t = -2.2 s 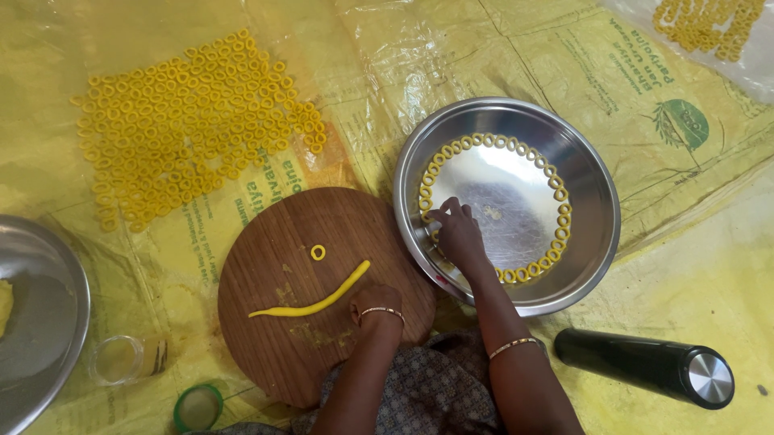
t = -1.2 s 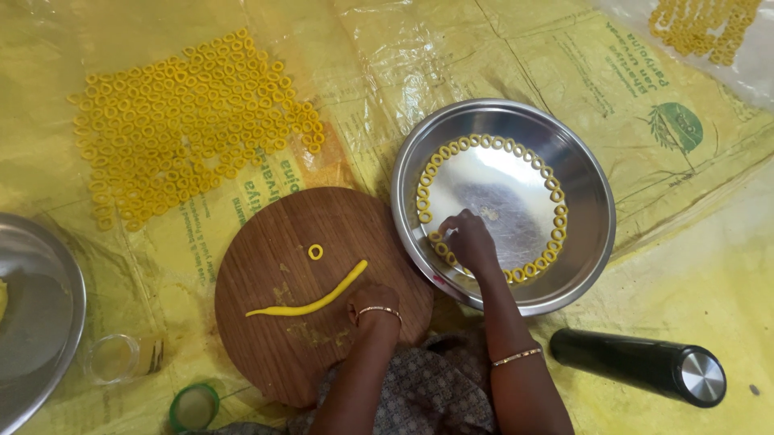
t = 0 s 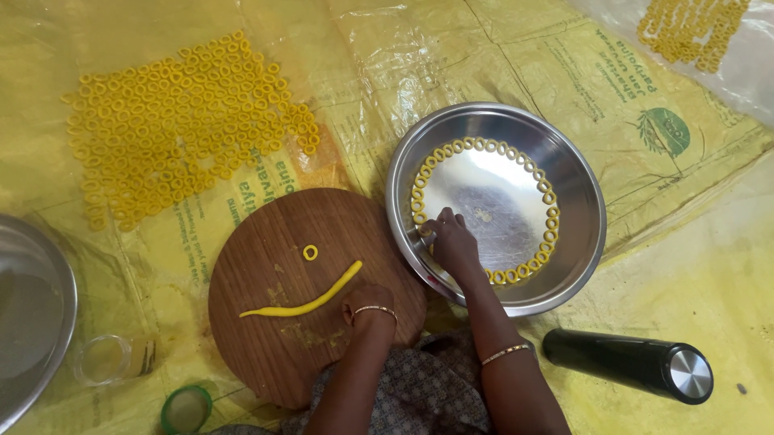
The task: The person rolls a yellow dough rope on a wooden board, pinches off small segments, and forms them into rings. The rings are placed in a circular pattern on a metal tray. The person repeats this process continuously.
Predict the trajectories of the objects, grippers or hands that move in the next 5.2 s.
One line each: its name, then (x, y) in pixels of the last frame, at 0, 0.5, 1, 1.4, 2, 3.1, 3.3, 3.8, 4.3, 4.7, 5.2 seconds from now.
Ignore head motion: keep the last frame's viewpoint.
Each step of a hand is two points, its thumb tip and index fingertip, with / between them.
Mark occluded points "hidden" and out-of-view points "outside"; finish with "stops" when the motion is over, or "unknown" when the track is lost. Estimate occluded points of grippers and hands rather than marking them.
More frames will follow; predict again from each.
right hand: (441, 242)/(424, 233) (442, 242)/(424, 233) (442, 241)/(424, 232) (450, 242)/(433, 235) (451, 253)/(432, 246) (454, 261)/(447, 262) (446, 260)/(441, 253) (448, 257)/(440, 252) (452, 295)/(453, 282) (455, 304)/(450, 283) (570, 214)/(571, 197)

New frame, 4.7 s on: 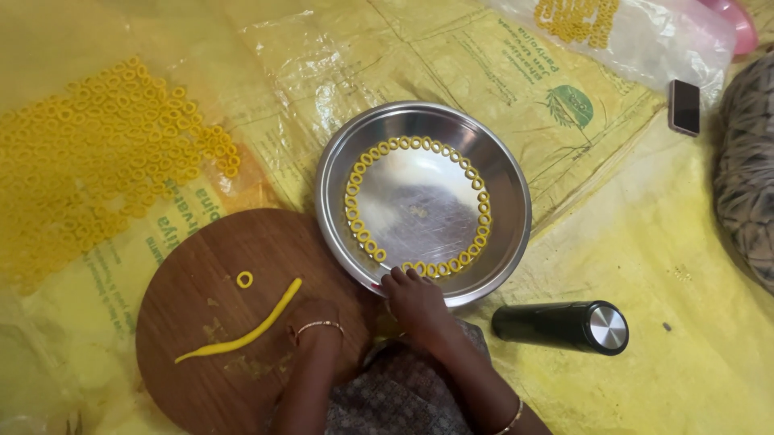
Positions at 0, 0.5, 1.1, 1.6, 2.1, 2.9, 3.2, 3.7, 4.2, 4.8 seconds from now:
right hand: (396, 303)/(388, 284) (493, 199)/(492, 183) (517, 215)/(532, 193) (493, 208)/(488, 191) (491, 206)/(487, 191) (493, 223)/(487, 200) (496, 225)/(493, 201) (495, 233)/(485, 214) (502, 236)/(492, 216) (496, 231)/(489, 220)

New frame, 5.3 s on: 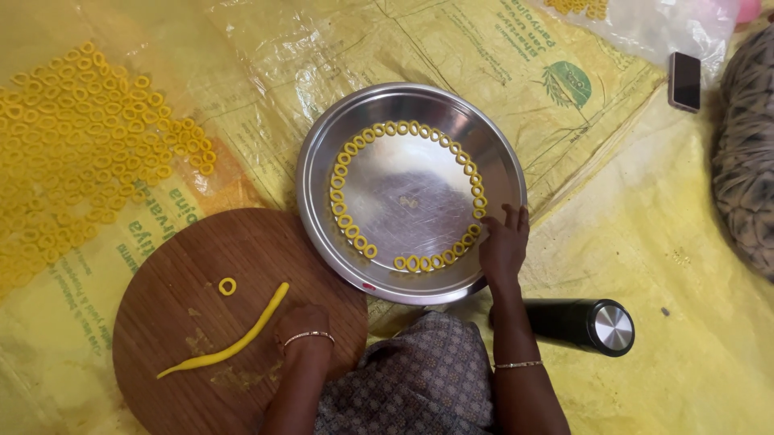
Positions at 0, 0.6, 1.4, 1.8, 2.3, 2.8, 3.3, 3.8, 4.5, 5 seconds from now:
right hand: (495, 236)/(484, 220) (484, 241)/(477, 231) (492, 249)/(478, 232) (481, 245)/(472, 238) (486, 248)/(476, 234) (466, 259)/(463, 247) (473, 257)/(469, 244) (458, 268)/(455, 257) (460, 271)/(440, 263) (458, 270)/(447, 260)

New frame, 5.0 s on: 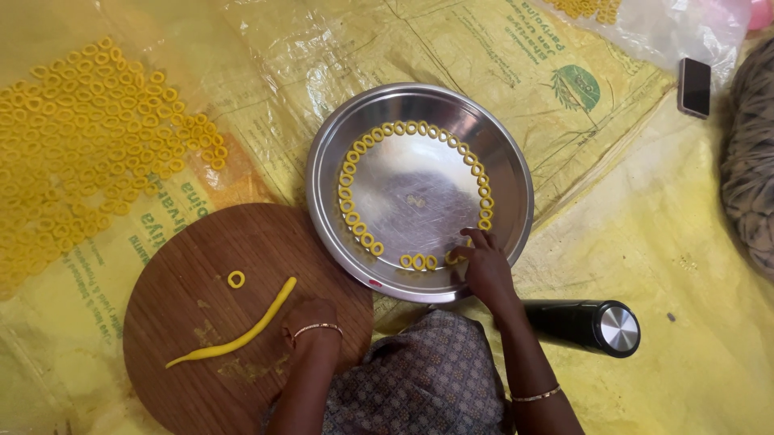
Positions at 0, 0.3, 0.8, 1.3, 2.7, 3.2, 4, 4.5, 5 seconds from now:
yellow dough ring: (236, 279) (236, 279) (236, 279) (236, 279) (236, 279) (236, 279) (223, 275) (397, 244) (392, 257)
left hand: (321, 331)/(317, 328) (321, 329)/(318, 327) (319, 330)/(316, 326) (317, 330)/(316, 329) (312, 329)/(310, 327) (316, 319)/(316, 321) (322, 311)/(321, 314) (318, 312)/(316, 313) (310, 323)/(306, 321)
right hand: (463, 269)/(452, 259) (455, 266)/(432, 265) (463, 267)/(443, 262) (446, 267)/(421, 265) (426, 271)/(405, 265) (433, 267)/(408, 261) (231, 281)/(208, 274) (402, 254)/(396, 247) (402, 266)/(391, 257)

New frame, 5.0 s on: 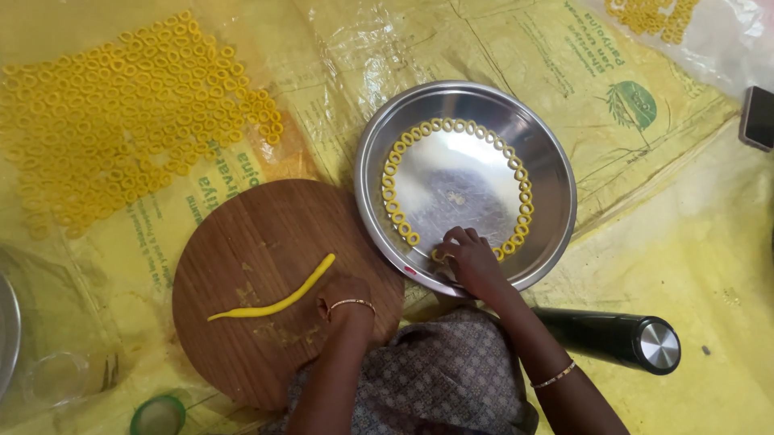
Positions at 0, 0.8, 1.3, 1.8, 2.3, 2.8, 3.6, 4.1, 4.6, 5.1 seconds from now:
yellow dough rope: (279, 306) (279, 306) (279, 306) (284, 302) (287, 291) (276, 284) (266, 274) (264, 274) (265, 268) (267, 267)
yellow dough ring: (438, 255) (440, 256) (445, 239) stops
left hand: (352, 308)/(348, 305) (353, 310)/(349, 307) (370, 277)/(367, 274) (275, 339)/(270, 326) (256, 313)/(245, 297) (232, 311)/(231, 292) (242, 332)/(221, 315) (238, 334)/(215, 312) (225, 323)/(218, 307) (233, 331)/(215, 308)
right hand: (447, 265)/(437, 254) (445, 254)/(437, 248) (385, 256)/(374, 243) (344, 271)/(327, 257) (350, 262)/(334, 250) (257, 336)/(243, 298) (237, 307)/(225, 269) (238, 305)/(227, 270) (243, 299)/(231, 265) (243, 298)/(232, 261)

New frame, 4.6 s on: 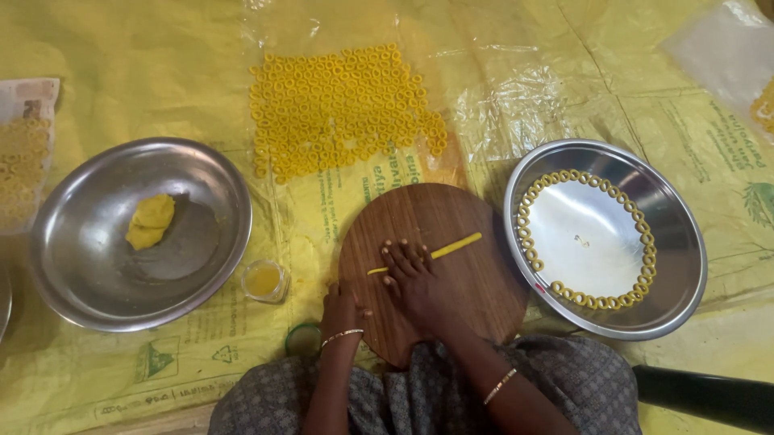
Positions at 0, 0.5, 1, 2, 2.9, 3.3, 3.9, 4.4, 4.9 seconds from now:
yellow dough rope: (426, 256) (427, 256) (434, 258) (436, 259) (440, 262) (442, 268) (437, 257) (439, 257) (441, 262)
right hand: (387, 281)/(386, 250) (387, 280)/(387, 248) (393, 283)/(394, 252) (398, 282)/(402, 252) (404, 285)/(408, 254) (411, 295)/(415, 264) (408, 278)/(413, 246) (412, 277)/(417, 248) (415, 272)/(419, 243)

